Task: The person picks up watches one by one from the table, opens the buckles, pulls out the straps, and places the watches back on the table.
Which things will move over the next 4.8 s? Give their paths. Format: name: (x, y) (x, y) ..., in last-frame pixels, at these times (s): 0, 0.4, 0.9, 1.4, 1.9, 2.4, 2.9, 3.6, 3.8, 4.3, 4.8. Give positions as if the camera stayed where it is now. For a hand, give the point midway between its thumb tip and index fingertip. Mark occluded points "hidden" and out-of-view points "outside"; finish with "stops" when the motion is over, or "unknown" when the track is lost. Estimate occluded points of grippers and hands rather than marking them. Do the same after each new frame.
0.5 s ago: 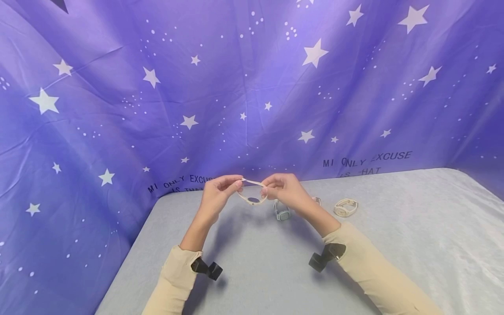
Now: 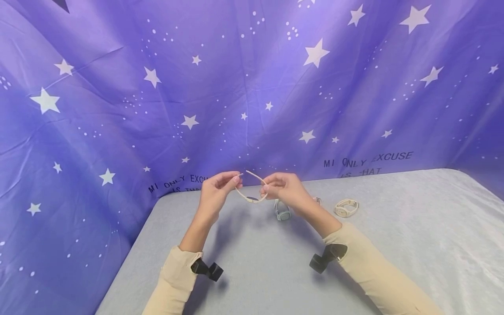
cream-strapped wristwatch: (252, 200) (252, 201) (251, 204) (245, 208) (242, 213) (241, 223) (239, 222) stops
left hand: (242, 177) (242, 177) (241, 180) (237, 183) (234, 192) (235, 202) stops
right hand: (265, 189) (265, 189) (262, 186) (255, 188) (254, 199) (252, 208) stops

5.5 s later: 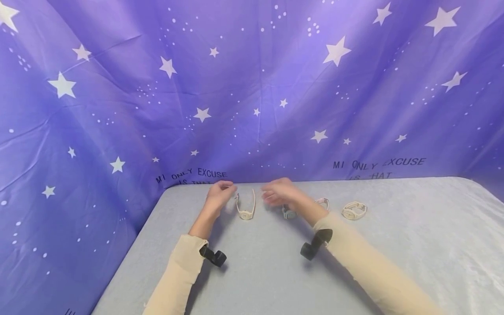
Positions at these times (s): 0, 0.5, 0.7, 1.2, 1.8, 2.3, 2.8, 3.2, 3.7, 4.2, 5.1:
mint green square wristwatch: (288, 214) (288, 214) (288, 214) (288, 214) (288, 214) (295, 211) (297, 212) (296, 213) (294, 210) (291, 195) (290, 193)
left hand: (238, 187) (270, 184) (278, 188) (280, 195) (281, 198) (283, 198) (287, 201) (291, 211) (292, 207) (284, 190) (281, 189)
right hand: (267, 190) (288, 179) (293, 179) (294, 186) (295, 188) (293, 188) (293, 195) (292, 202) (292, 201) (290, 185) (289, 185)

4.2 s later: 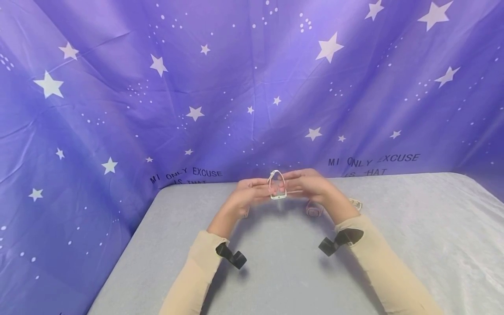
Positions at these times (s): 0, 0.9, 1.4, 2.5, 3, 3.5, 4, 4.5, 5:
mint green square wristwatch: (278, 195) (277, 194) (276, 195) (276, 199) (275, 202) (272, 203) stops

